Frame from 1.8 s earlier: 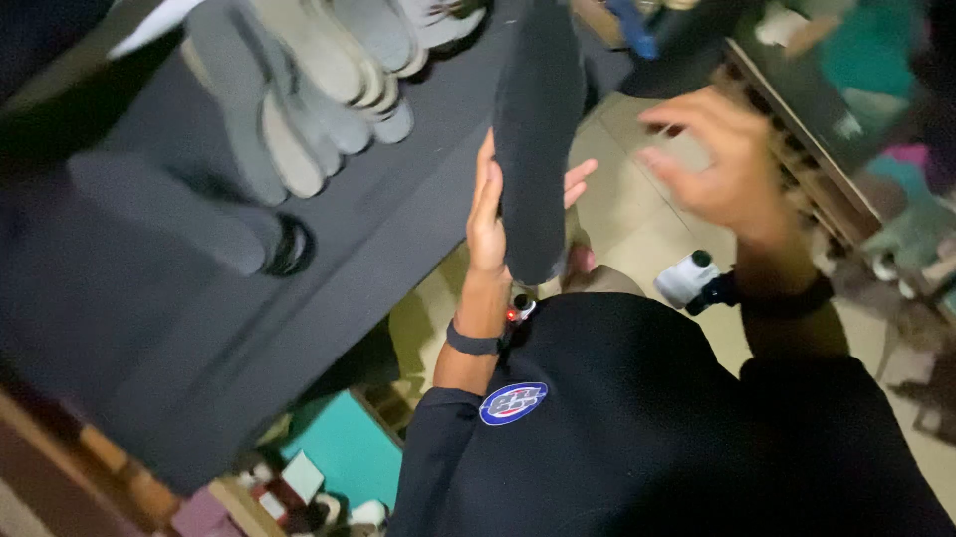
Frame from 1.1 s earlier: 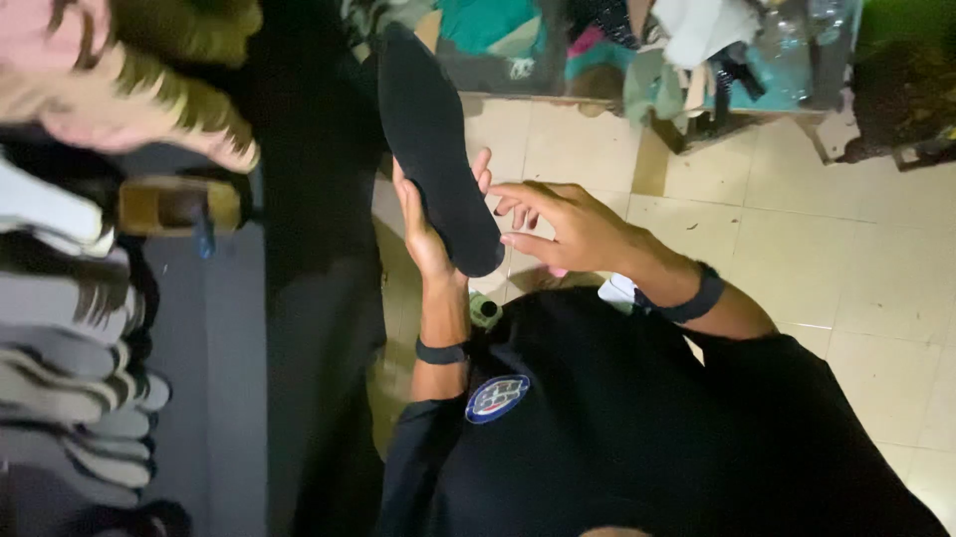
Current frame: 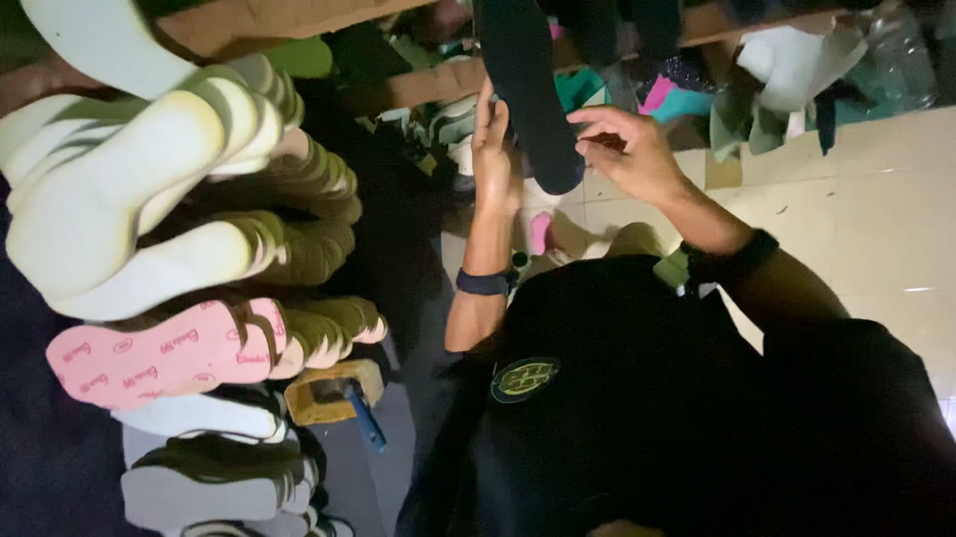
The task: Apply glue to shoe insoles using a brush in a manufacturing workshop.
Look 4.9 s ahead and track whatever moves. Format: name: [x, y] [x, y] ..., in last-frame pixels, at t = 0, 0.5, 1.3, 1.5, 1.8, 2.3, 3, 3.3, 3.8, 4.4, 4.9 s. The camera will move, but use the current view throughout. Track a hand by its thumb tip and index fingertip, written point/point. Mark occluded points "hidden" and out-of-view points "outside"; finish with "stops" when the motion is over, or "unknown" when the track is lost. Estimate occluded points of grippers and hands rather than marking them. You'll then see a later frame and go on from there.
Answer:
black insole: [530, 82] [557, 47] [572, 18] [575, 8] [574, 6] [578, 12] [576, 11] [570, 8] [556, 37] hidden hidden
left hand: [505, 110]/[499, 76] [522, 47]/[519, 33] [553, 26]/outside [555, 14]/outside [553, 10]/outside [559, 18]/outside [560, 27]/outside [547, 36]/outside [499, 163]/[503, 145] [431, 479]/[418, 465] outside
right hand: [583, 153]/[573, 124] [588, 74]/[584, 50] [589, 41]/[595, 14] [572, 74]/[589, 20] [571, 79]/[584, 23] [571, 79]/[588, 29] [576, 75]/[594, 29] [573, 80]/[589, 29] [580, 133]/[585, 109] [469, 348]/[454, 339] outside

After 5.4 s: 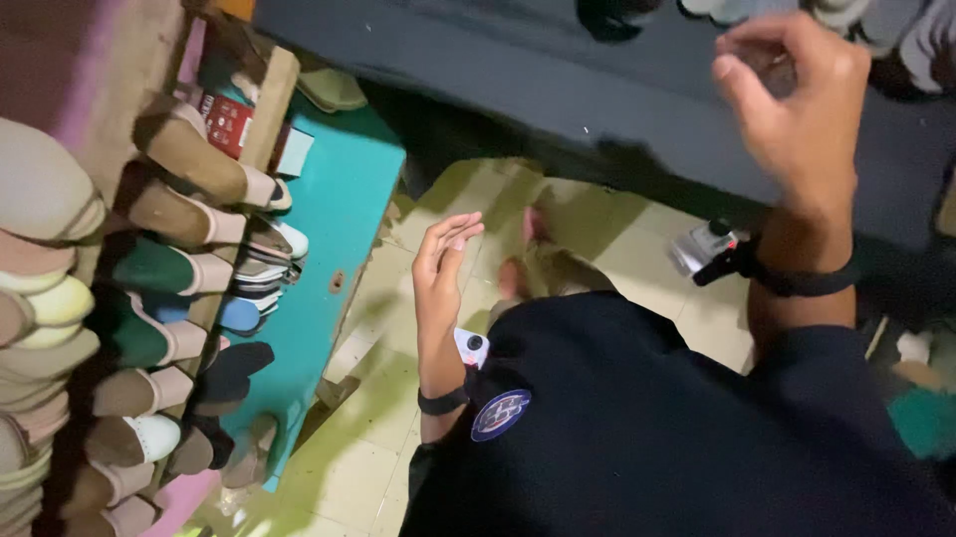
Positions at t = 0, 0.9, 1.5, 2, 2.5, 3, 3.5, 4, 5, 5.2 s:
black insole: [609, 9] outside outside [575, 45] [722, 85] [929, 139] [935, 119] outside outside outside
blue-handled glue brush: outside outside outside outside outside [933, 199] outside outside outside [951, 266]
left hand: [461, 240]/[467, 218] [405, 38]/[414, 18] [446, 49]/[461, 35] [588, 47]/[594, 11] [784, 80]/[796, 50] outside outside outside outside outside
right hand: [729, 70]/[733, 55] outside outside [616, 100]/[641, 59] [865, 178]/[909, 150] outside outside outside outside outside

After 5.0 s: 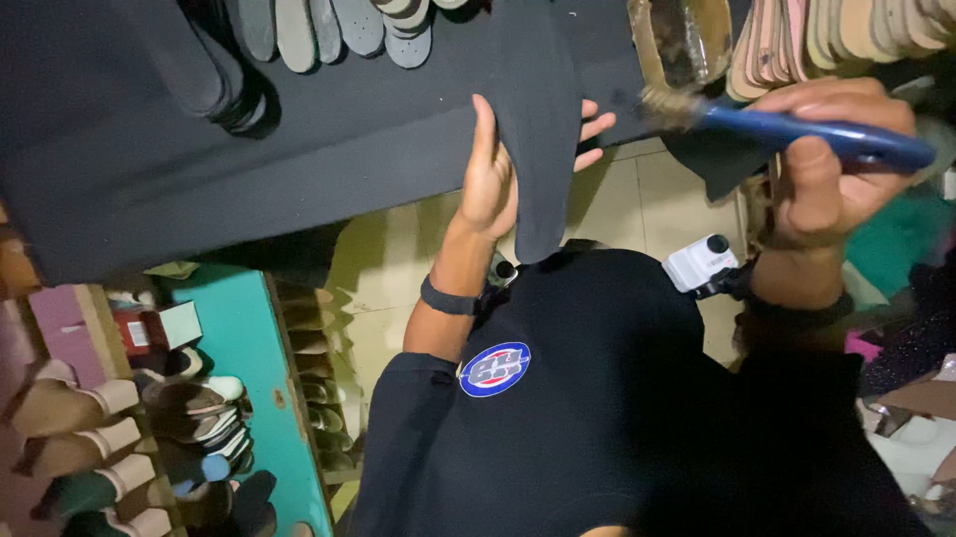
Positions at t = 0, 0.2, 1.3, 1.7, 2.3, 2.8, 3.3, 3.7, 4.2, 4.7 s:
black insole: [538, 116] [554, 131] [560, 146] [549, 136] [561, 144] [542, 139] [543, 143] [540, 141] [535, 144] [511, 140]
blue-handled glue brush: [784, 128] [693, 167] [703, 96] [616, 203] [723, 80] [628, 178] [608, 153] [631, 168] [647, 84] [585, 217]
left hand: [475, 101]/[582, 97] [492, 113]/[603, 124] [500, 128]/[602, 141] [484, 113]/[590, 122] [509, 125]/[601, 138] [492, 136]/[551, 140] [485, 134]/[563, 130] [471, 130]/[572, 138] [468, 144]/[571, 125] [441, 125]/[536, 86]
right hand: [811, 121]/[828, 95] [716, 162]/[713, 143] [684, 104]/[686, 84] [588, 232]/[599, 213] [696, 108]/[708, 74] [611, 198]/[619, 176] [583, 175]/[602, 163] [617, 182]/[616, 164] [636, 120]/[650, 83] [571, 244]/[576, 222]

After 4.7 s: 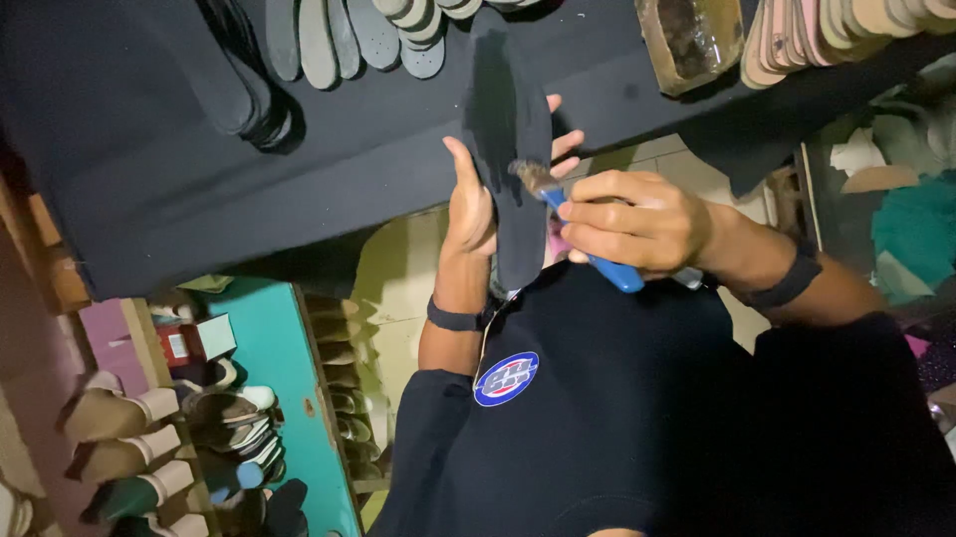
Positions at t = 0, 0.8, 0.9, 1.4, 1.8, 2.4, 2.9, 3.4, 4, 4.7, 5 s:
black insole: [509, 149] [525, 170] [523, 170] [491, 153] [518, 154] [513, 144] [485, 135] [519, 143] [501, 133] [491, 129] [514, 119]
blue-handled glue brush: [575, 224] [603, 128] [587, 138] [565, 238] [613, 120] [625, 154] [582, 208] [598, 123] [615, 184] [599, 218] [622, 162]
left hand: [439, 138]/[532, 95] [468, 167]/[565, 143] [467, 164]/[557, 142] [426, 129]/[516, 89] [465, 135]/[557, 108] [446, 125]/[535, 75] [416, 120]/[509, 65] [456, 135]/[533, 106] [430, 124]/[513, 75] [409, 114]/[496, 50] [456, 112]/[524, 87]
right hand: [568, 250]/[570, 228] [591, 166]/[606, 126] [573, 171]/[588, 145] [554, 256]/[560, 241] [605, 143]/[613, 115] [620, 164]/[621, 144] [576, 235]/[585, 211] [580, 153]/[599, 128] [603, 208]/[608, 186] [589, 237]/[590, 217] [615, 176]/[616, 151]

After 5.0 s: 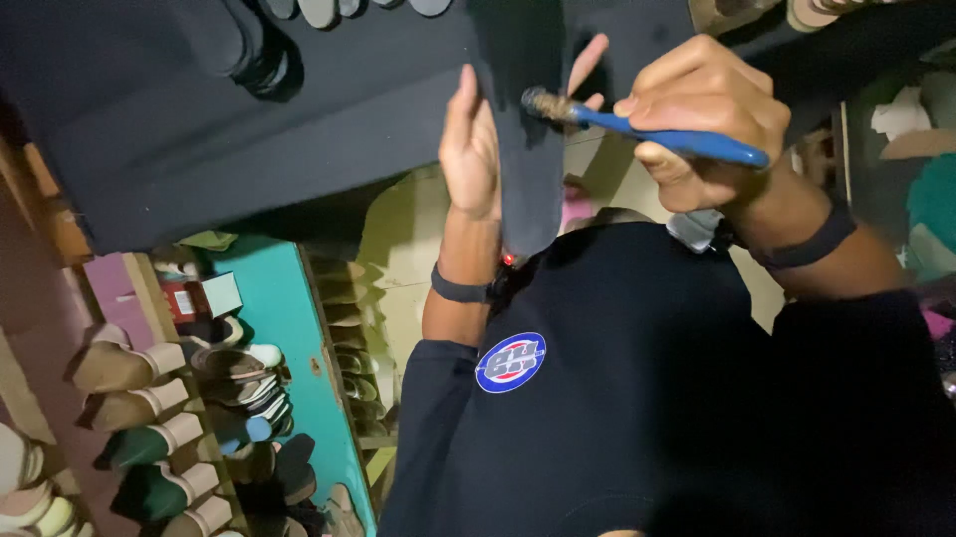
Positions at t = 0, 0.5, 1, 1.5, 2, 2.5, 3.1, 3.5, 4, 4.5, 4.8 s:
black insole: [523, 78] [515, 70] [528, 78] [521, 76] [495, 70] [518, 70] [510, 66] [498, 60] [515, 74] [486, 68] [513, 66]
blue-handled glue brush: [642, 130] [606, 204] [603, 110] [626, 159] [573, 222] [641, 120] [626, 175] [583, 220] [667, 112] [607, 223] [651, 161]
left hand: [458, 69]/[536, 40] [454, 69]/[543, 18] [476, 78]/[557, 38] [459, 69]/[542, 13] [434, 72]/[517, 13] [454, 77]/[570, 44] [449, 78]/[539, 9] [434, 74]/[519, 5] [457, 84]/[550, 25] [423, 78]/[504, 14] [446, 67]/[535, 5]
right hand: [634, 146]/[637, 117] [592, 220]/[595, 195] [595, 146]/[607, 106] [616, 186]/[612, 171] [568, 248]/[570, 229] [625, 156]/[638, 116] [615, 193]/[621, 169] [576, 245]/[580, 225] [648, 136]/[660, 96] [596, 242]/[600, 222] [638, 180]/[642, 153]

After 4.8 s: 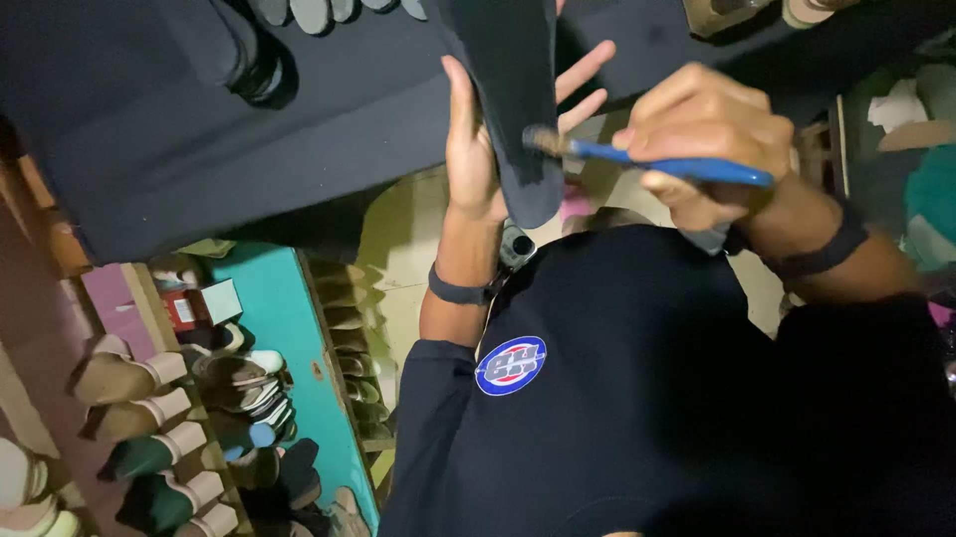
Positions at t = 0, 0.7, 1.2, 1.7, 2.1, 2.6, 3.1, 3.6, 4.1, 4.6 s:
black insole: [506, 63] [486, 55] [476, 53] [532, 51] [495, 51] [506, 48] [507, 55] [497, 49] [485, 49] [471, 50]
blue-handled glue brush: [647, 158] [639, 215] [626, 236] [627, 161] [635, 215] [615, 220] [659, 166] [649, 205] [652, 186] [645, 199]
left hand: [438, 64]/[528, 0] [413, 62]/[510, 20] [402, 53]/[490, 12] [460, 54]/[557, 3] [424, 51]/outside [434, 47]/[536, 17] [431, 55]/[536, 21] [422, 49]/[521, 18] [408, 50]/[500, 12] [391, 55]/[482, 18]
right hand: [634, 178]/[637, 151] [626, 235]/[630, 207] [613, 258]/[623, 236] [611, 208]/[617, 165] [623, 233]/[618, 211] [609, 243]/[617, 216] [649, 204]/[645, 164] [631, 236]/[636, 202] [636, 224]/[637, 199] [629, 225]/[637, 198]

